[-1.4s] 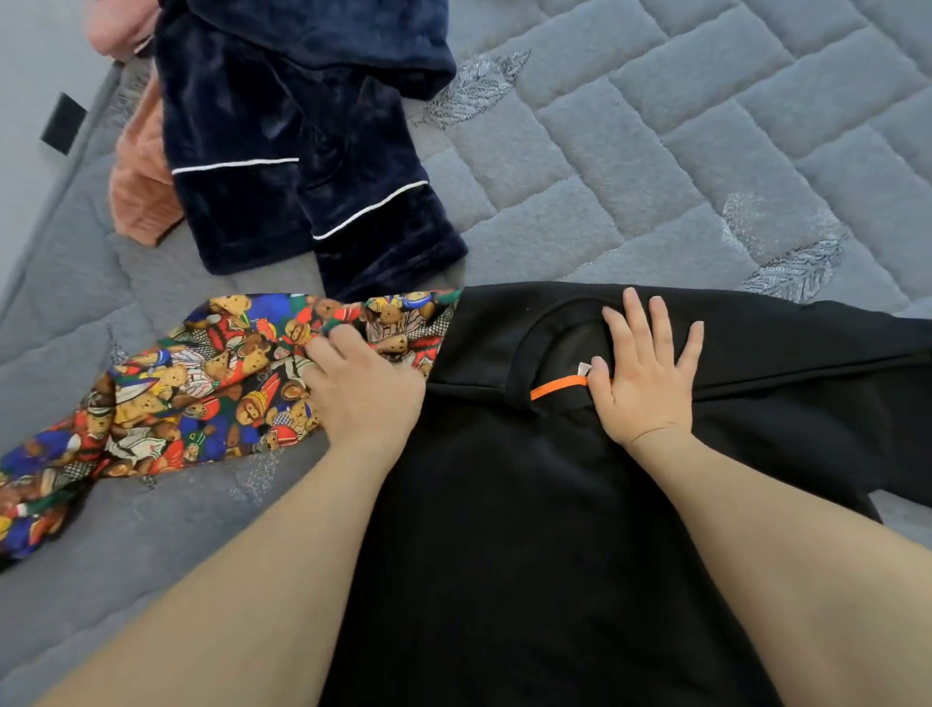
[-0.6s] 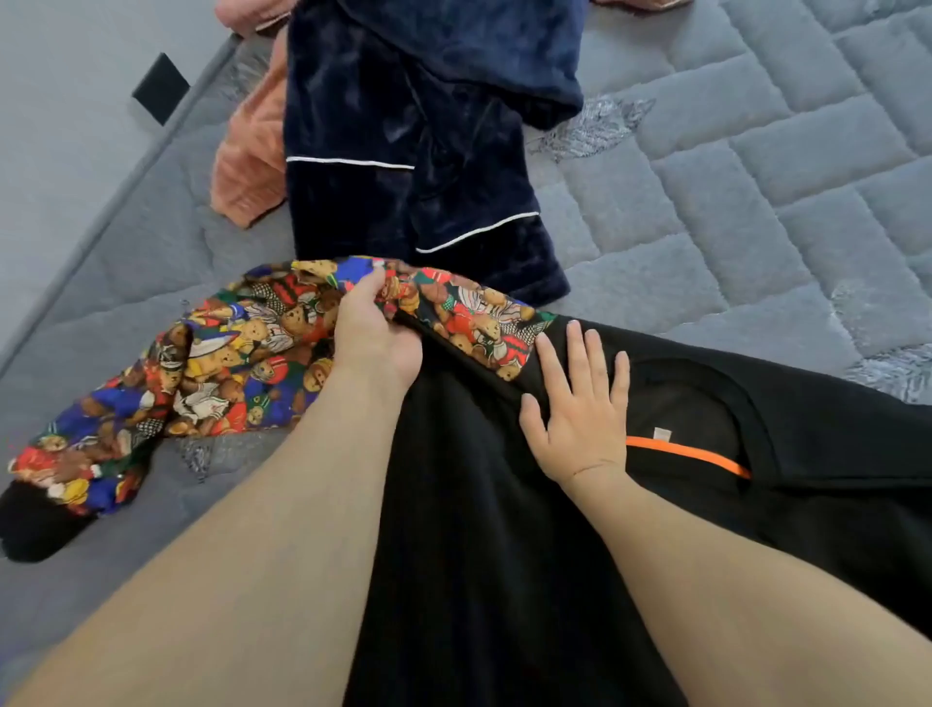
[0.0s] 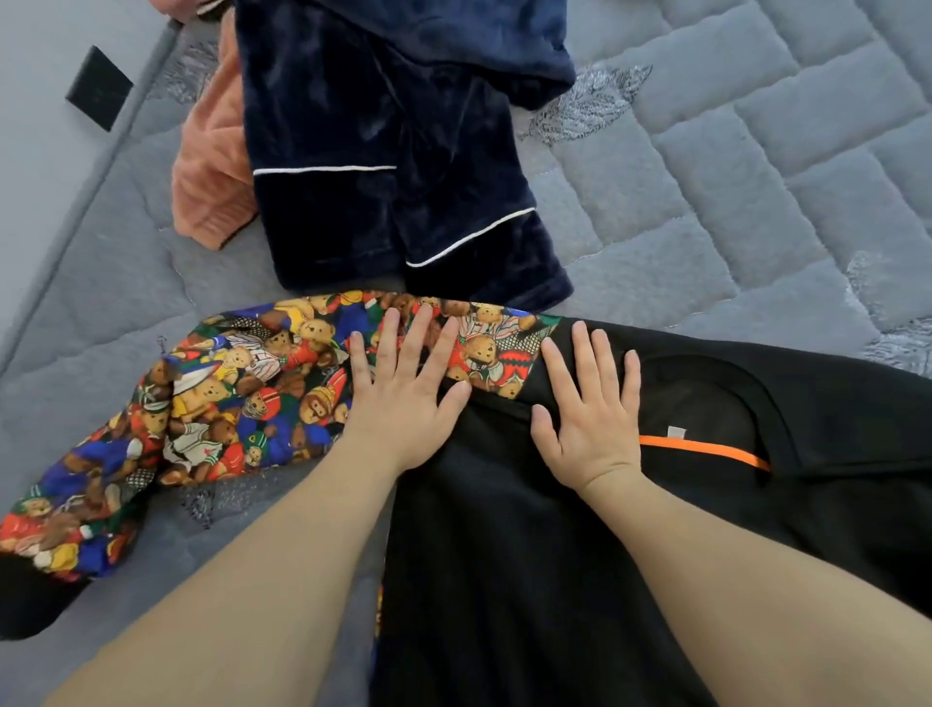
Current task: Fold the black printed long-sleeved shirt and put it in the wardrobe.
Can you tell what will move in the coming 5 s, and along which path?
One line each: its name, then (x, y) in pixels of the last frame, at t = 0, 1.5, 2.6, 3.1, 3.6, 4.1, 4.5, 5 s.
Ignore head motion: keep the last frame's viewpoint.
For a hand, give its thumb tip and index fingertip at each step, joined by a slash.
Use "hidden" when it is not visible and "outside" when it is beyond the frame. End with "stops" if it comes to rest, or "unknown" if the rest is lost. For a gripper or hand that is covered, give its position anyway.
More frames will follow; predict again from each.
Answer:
black long-sleeved shirt with teddy bear print: (539, 525) (414, 544) (598, 642) (690, 576) (643, 566) (597, 538) (610, 528) (617, 531)
left hand: (464, 381)/(447, 317) (149, 519)/(125, 512) (522, 326)/(487, 354) (588, 369)/(557, 321) (533, 327)/(532, 276) (525, 288)/(497, 298) (579, 361)/(574, 300) (571, 357)/(574, 296)
right hand: (539, 402)/(554, 339) (96, 426)/(53, 419) (670, 422)/(644, 402) (805, 401)/(802, 407) (758, 408)/(804, 360) (718, 368)/(729, 367) (711, 368)/(724, 365) (709, 373)/(725, 364)

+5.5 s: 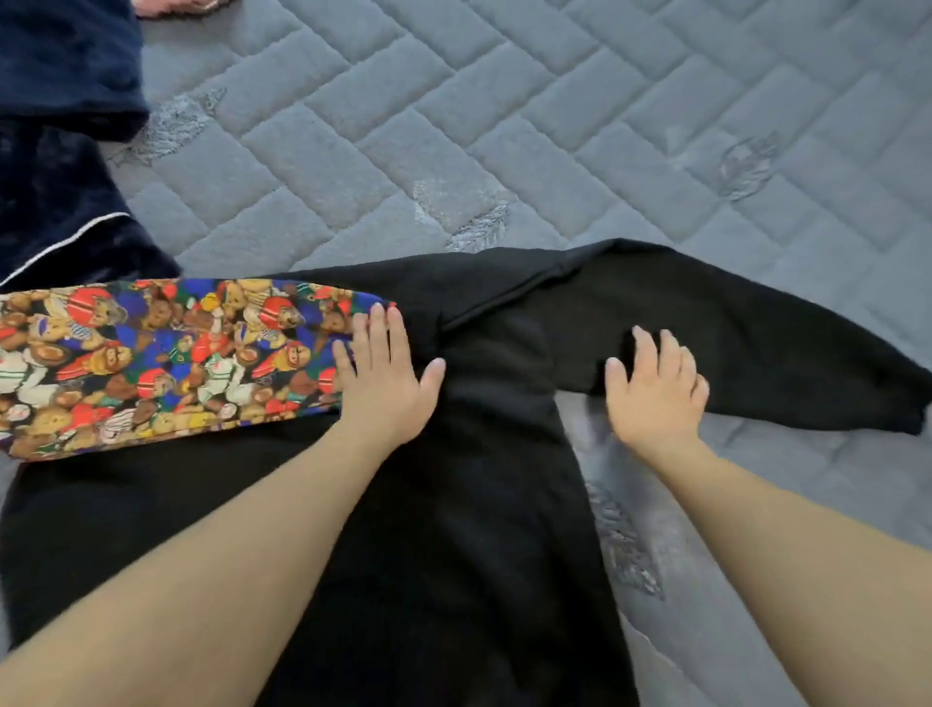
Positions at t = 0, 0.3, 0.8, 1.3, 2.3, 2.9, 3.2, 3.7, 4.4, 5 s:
black long-sleeved shirt with teddy bear print: (430, 481) (501, 488) (543, 370) (449, 440) (318, 487) (308, 453) (308, 438) (301, 419) (342, 526) (298, 551)
left hand: (430, 354)/(389, 308) (640, 367)/(646, 307) (706, 413)/(703, 344) (594, 379)/(618, 368) (164, 355)/(153, 346) (187, 312)/(173, 268) (247, 335)/(222, 286) (257, 352)/(233, 295) (333, 570)/(313, 491) outside/(410, 656)
right hand: (613, 366)/(639, 339) (835, 432)/(842, 456) (880, 398)/(863, 402) (795, 279)/(771, 295) (375, 335)/(413, 295) (366, 262)/(398, 276) (354, 290)/(377, 256) (362, 295)/(377, 257) (477, 525)/(544, 481) (514, 595)/(509, 618)

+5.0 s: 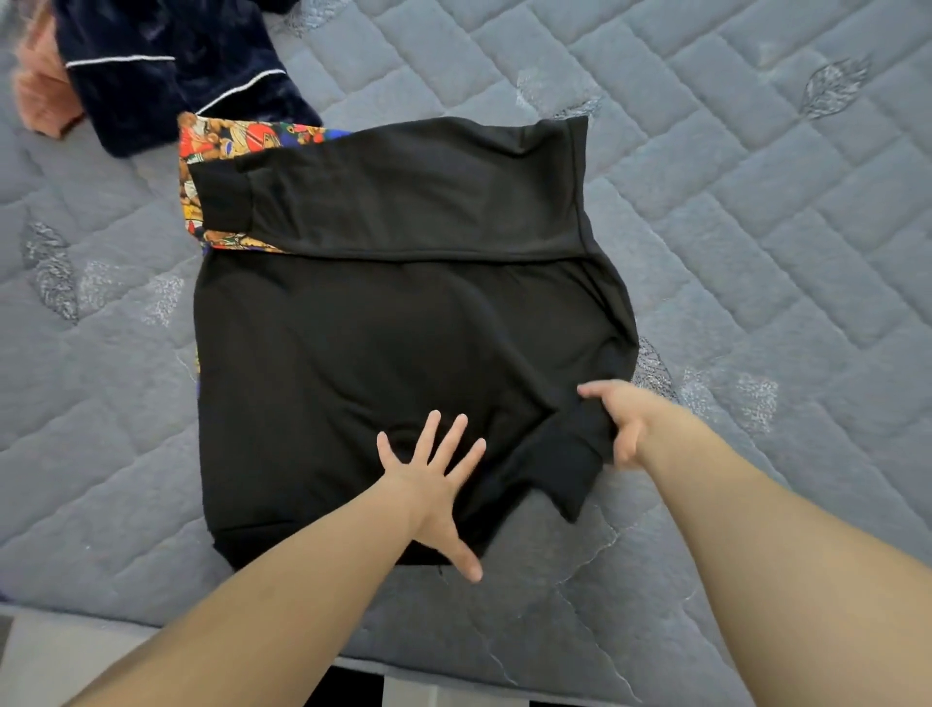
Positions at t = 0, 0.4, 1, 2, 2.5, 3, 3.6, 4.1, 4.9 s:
black long-sleeved shirt with teddy bear print: (408, 335) (393, 313) (395, 236) (397, 226) (355, 229) (351, 228) (152, 235) outside (653, 373)
left hand: (476, 573)/(477, 436) (400, 466)/(407, 460) (367, 176)/(354, 122) (224, 132)/(197, 141) (228, 176)/(226, 210) (226, 160)/(225, 215) outside/(4, 188) outside (711, 351)/(688, 342)
right hand: (567, 395)/(562, 407) (579, 348)/(576, 345) (593, 172)/(625, 196) (408, 134)/(435, 86) (301, 148)/(328, 154) (302, 147)/(331, 160) outside/(20, 109) outside (787, 238)/(740, 305)

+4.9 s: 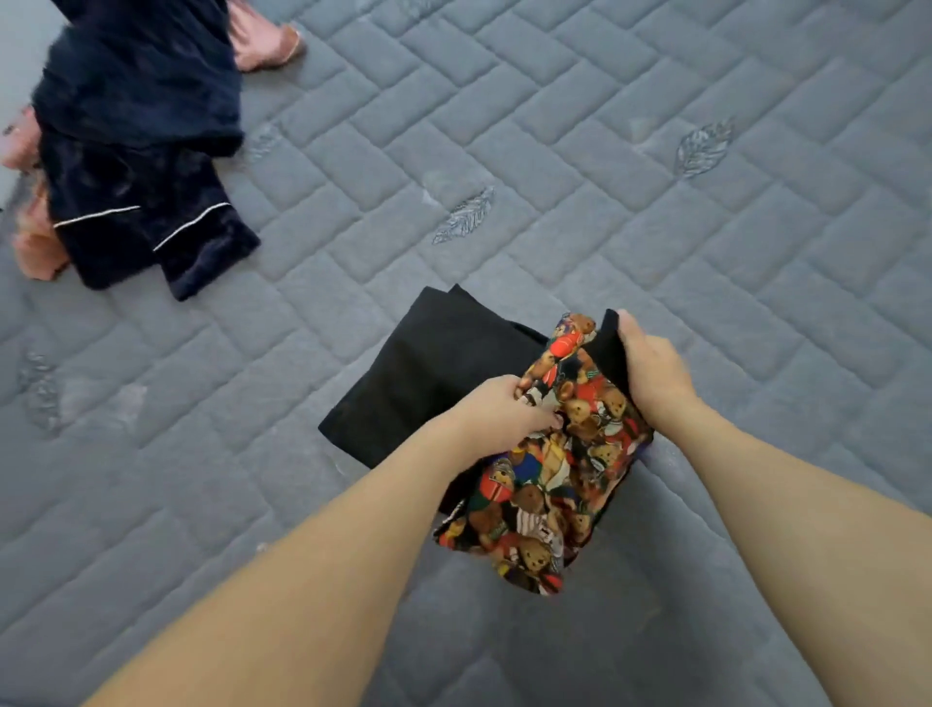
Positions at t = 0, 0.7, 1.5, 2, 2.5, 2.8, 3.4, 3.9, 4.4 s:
black long-sleeved shirt with teddy bear print: (524, 437) (459, 416) (453, 408) (456, 413) (456, 411) (454, 420) (373, 499) outside hidden
left hand: (559, 416)/(548, 407) (394, 336)/(398, 356) (383, 347)/(392, 353) (407, 343)/(387, 357) (385, 365)/(354, 380) (407, 349)/(391, 373) (315, 408)/(302, 457) outside unknown
right hand: (619, 307)/(605, 365) (452, 290)/(457, 295) (411, 282)/(420, 293) (454, 290)/(462, 299) (472, 286)/(483, 298) (472, 283)/(483, 315) (347, 415)/(380, 417) outside unknown

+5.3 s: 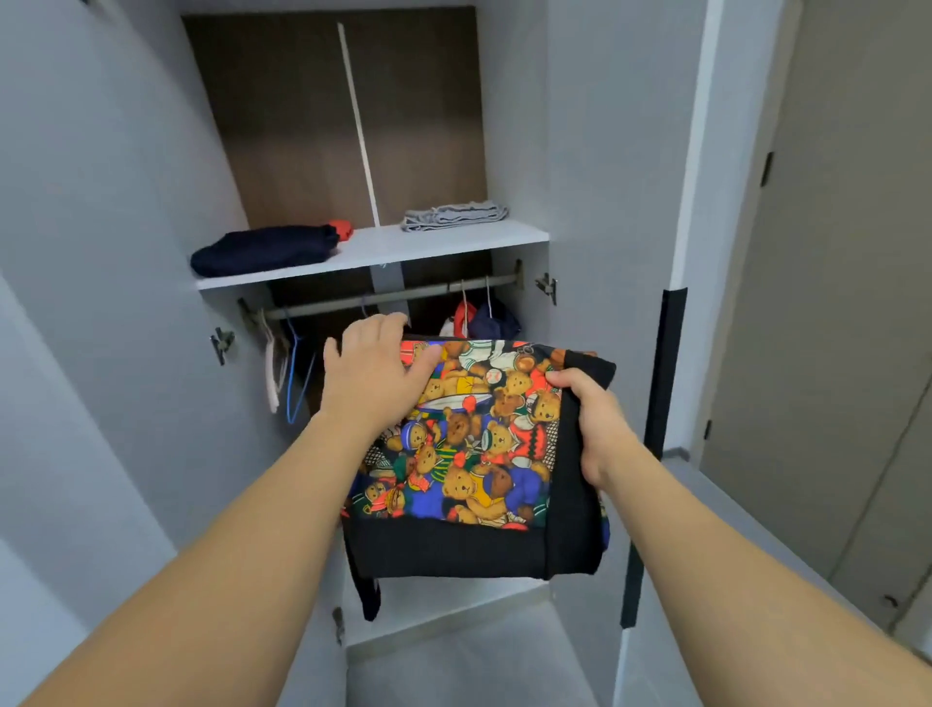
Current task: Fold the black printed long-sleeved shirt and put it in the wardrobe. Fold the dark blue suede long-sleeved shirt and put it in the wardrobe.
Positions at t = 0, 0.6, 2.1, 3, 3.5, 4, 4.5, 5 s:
black long-sleeved shirt with teddy bear print: (481, 459) (498, 239) (441, 166) (441, 172) (450, 154) (450, 154) (450, 154) hidden
left hand: (432, 345)/(401, 320) (400, 255)/(388, 258) (425, 218)/(420, 220) (456, 217)/(452, 213) (451, 187)/(439, 173) (510, 178)/(497, 142) (694, 174)/(697, 113) outside
right hand: (540, 376)/(536, 386) (508, 246)/(500, 263) (466, 196)/(470, 196) (473, 206)/(480, 204) (495, 187)/(501, 181) (560, 180)/(569, 149) (771, 166)/(806, 103) outside

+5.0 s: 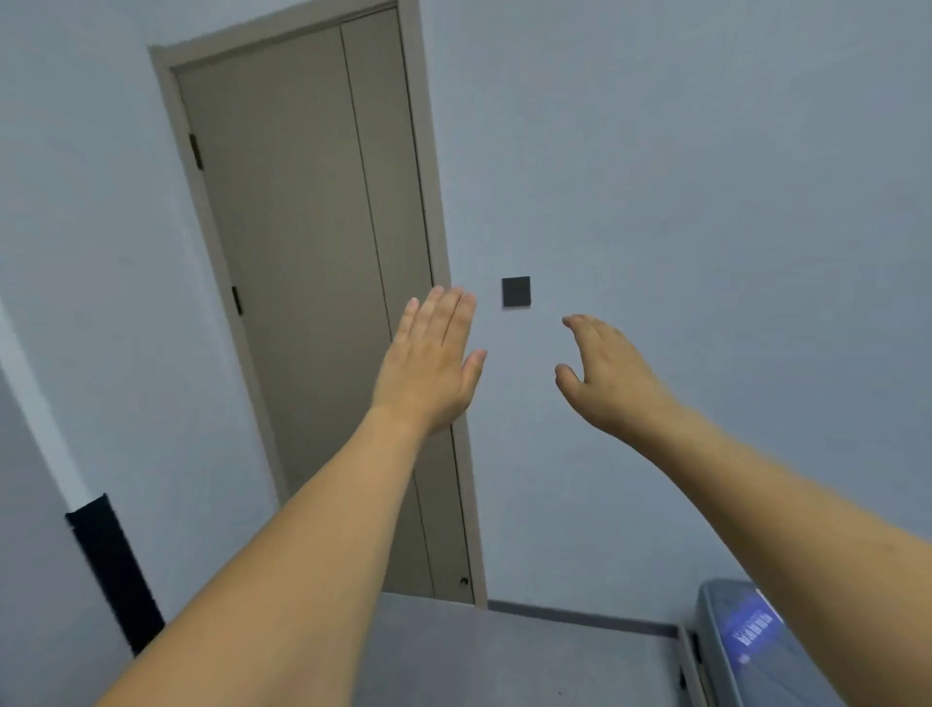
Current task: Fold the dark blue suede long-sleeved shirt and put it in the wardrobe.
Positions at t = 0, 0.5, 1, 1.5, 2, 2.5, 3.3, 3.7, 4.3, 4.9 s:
left hand: (478, 346)/(463, 290) (691, 374)/(686, 339) (929, 440)/outside outside outside outside outside outside outside unknown
right hand: (562, 362)/(569, 315) (768, 408)/(779, 382) outside outside outside outside outside outside outside unknown

